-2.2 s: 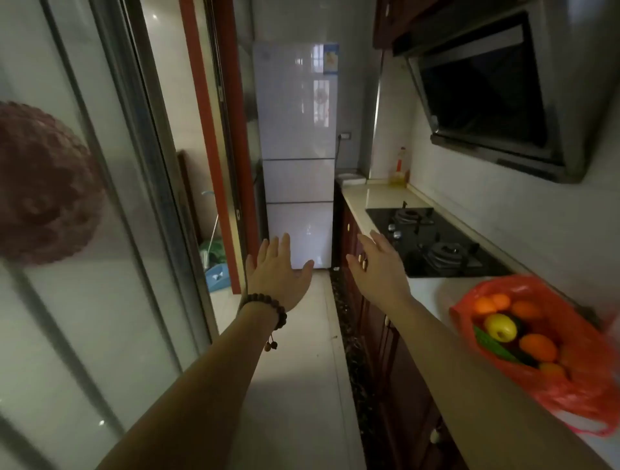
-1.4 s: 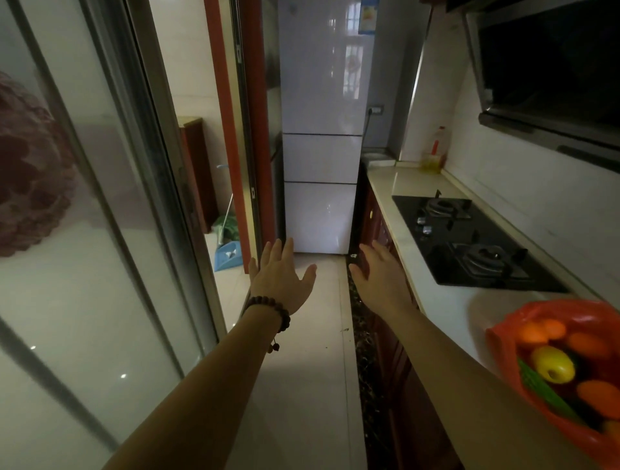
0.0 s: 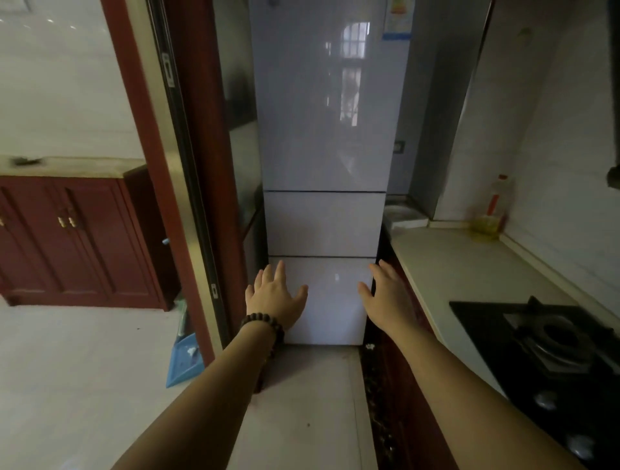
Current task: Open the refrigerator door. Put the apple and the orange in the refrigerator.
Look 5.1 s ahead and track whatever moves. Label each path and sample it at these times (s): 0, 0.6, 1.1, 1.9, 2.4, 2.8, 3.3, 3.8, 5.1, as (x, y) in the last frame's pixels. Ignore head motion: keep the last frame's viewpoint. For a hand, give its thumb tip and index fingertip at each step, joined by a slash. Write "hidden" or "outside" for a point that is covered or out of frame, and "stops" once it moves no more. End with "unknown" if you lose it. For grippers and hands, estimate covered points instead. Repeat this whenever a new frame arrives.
white upper refrigerator door: (327, 92) (327, 92) (327, 92) (327, 112) (318, 114) (329, 113) (369, 122) (430, 111) (430, 111)
left hand: (305, 281)/(280, 256) (313, 224)/(296, 209) (287, 183)/(272, 174) (284, 165)/(265, 162) (283, 180)/(265, 174) (301, 193)/(289, 189) (365, 218)/(358, 202) (414, 214)/(404, 184) (566, 309)/(590, 271)
right hand: (361, 281)/(371, 261) (348, 218)/(355, 207) (316, 189)/(323, 181) (319, 186)/(323, 178) (325, 200)/(329, 190) (353, 207)/(360, 193) (413, 240)/(423, 222) (467, 237)/(483, 219) (598, 336)/outside

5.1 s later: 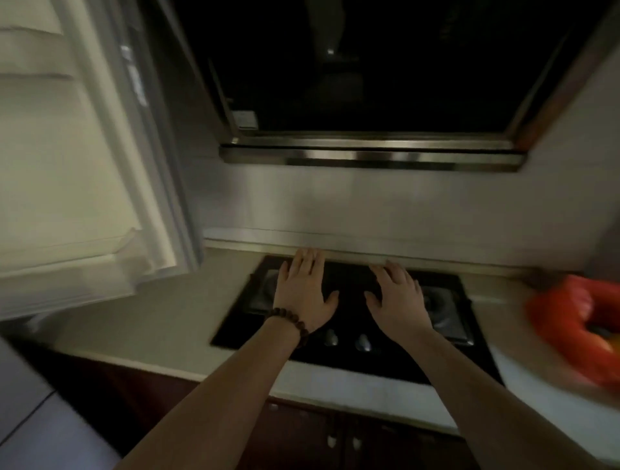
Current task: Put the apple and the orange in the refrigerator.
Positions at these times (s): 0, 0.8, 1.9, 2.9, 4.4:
yellow-green apple: hidden outside outside (618, 335) outside
left hand: (339, 286)/(319, 244) outside outside outside/(605, 315) outside
right hand: (366, 288)/(374, 261) outside outside outside/(614, 303) outside

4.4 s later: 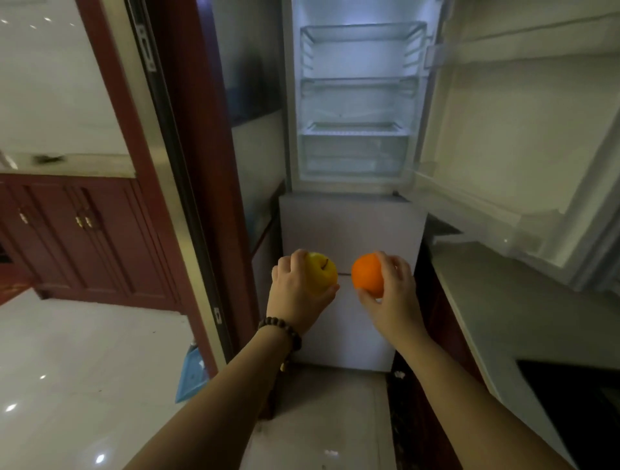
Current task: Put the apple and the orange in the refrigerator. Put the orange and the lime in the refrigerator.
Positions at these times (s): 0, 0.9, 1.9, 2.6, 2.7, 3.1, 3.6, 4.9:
yellow-green apple: (319, 272) (322, 140) (328, 116) (327, 115) stops
orange: (369, 274) (352, 140) (346, 115) (343, 114) stops
left hand: (338, 284)/(307, 247) (333, 141)/(316, 126) (333, 117)/(321, 109) (334, 111)/(320, 102) (334, 108)/(323, 101) (332, 116)/(325, 110) (336, 161)/(327, 150) unknown
right hand: (357, 287)/(375, 250) (346, 146)/(357, 126) (342, 119)/(350, 106) (341, 118)/(351, 102) (341, 117)/(350, 102) (344, 117)/(350, 105) (351, 167)/(360, 155) unknown

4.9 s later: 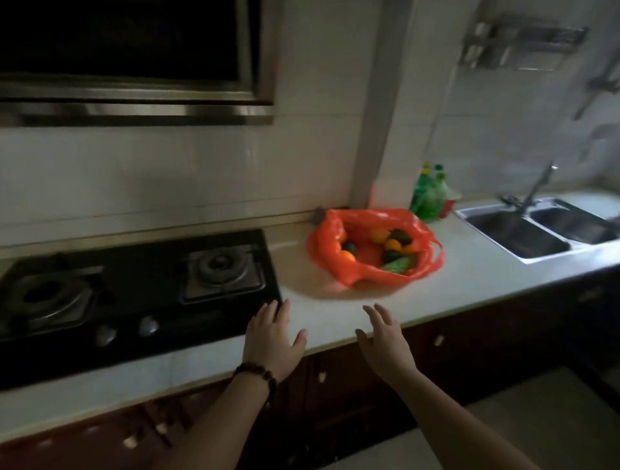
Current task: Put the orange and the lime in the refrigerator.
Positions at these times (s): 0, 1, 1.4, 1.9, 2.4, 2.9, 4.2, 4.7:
orange: (346, 258) (346, 258) (343, 260) (358, 247) (312, 262) outside hidden hidden
dark green lime: (391, 256) (391, 256) (386, 255) (386, 248) (337, 246) (177, 401) hidden hidden
left hand: (305, 324)/(287, 293) (361, 248)/(349, 236) (358, 265)/(339, 248) (371, 251)/(353, 235) (327, 260)/(300, 248) outside unknown
right hand: (357, 328)/(365, 303) (394, 251)/(395, 237) (385, 254)/(383, 242) (388, 247)/(382, 235) (341, 250)/(331, 239) (182, 416)/(154, 399) unknown

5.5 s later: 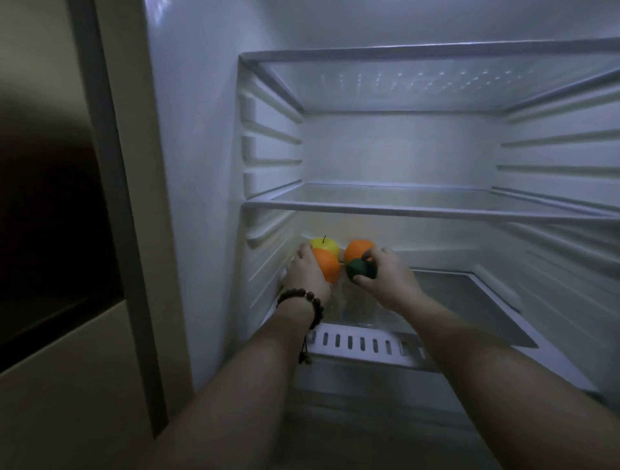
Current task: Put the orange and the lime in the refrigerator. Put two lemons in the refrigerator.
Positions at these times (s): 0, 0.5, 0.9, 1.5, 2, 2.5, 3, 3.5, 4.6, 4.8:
orange: (323, 266) (317, 266) (310, 267) stops
dark green lime: (360, 270) (353, 274) (349, 279) stops
left hand: (332, 281)/(310, 243) (330, 283)/(301, 239) (339, 296)/(311, 253) outside unknown
right hand: (354, 275)/(363, 257) (351, 281)/(355, 249) (363, 285)/(371, 257) outside unknown

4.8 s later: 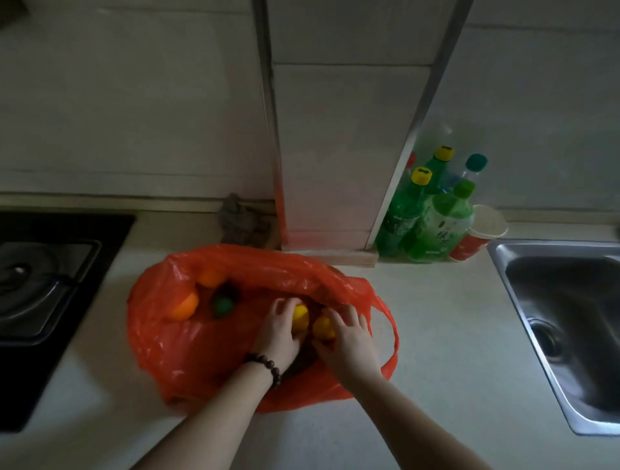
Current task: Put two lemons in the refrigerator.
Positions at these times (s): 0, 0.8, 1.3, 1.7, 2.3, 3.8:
yellow lemon: (297, 317) (190, 336) outside hidden hidden hidden
yellow lemon: (325, 327) (253, 326) outside hidden hidden hidden
left hand: (301, 328)/(303, 300) (206, 347)/(192, 318) outside unknown
right hand: (315, 334)/(323, 303) (245, 344)/(244, 309) outside unknown

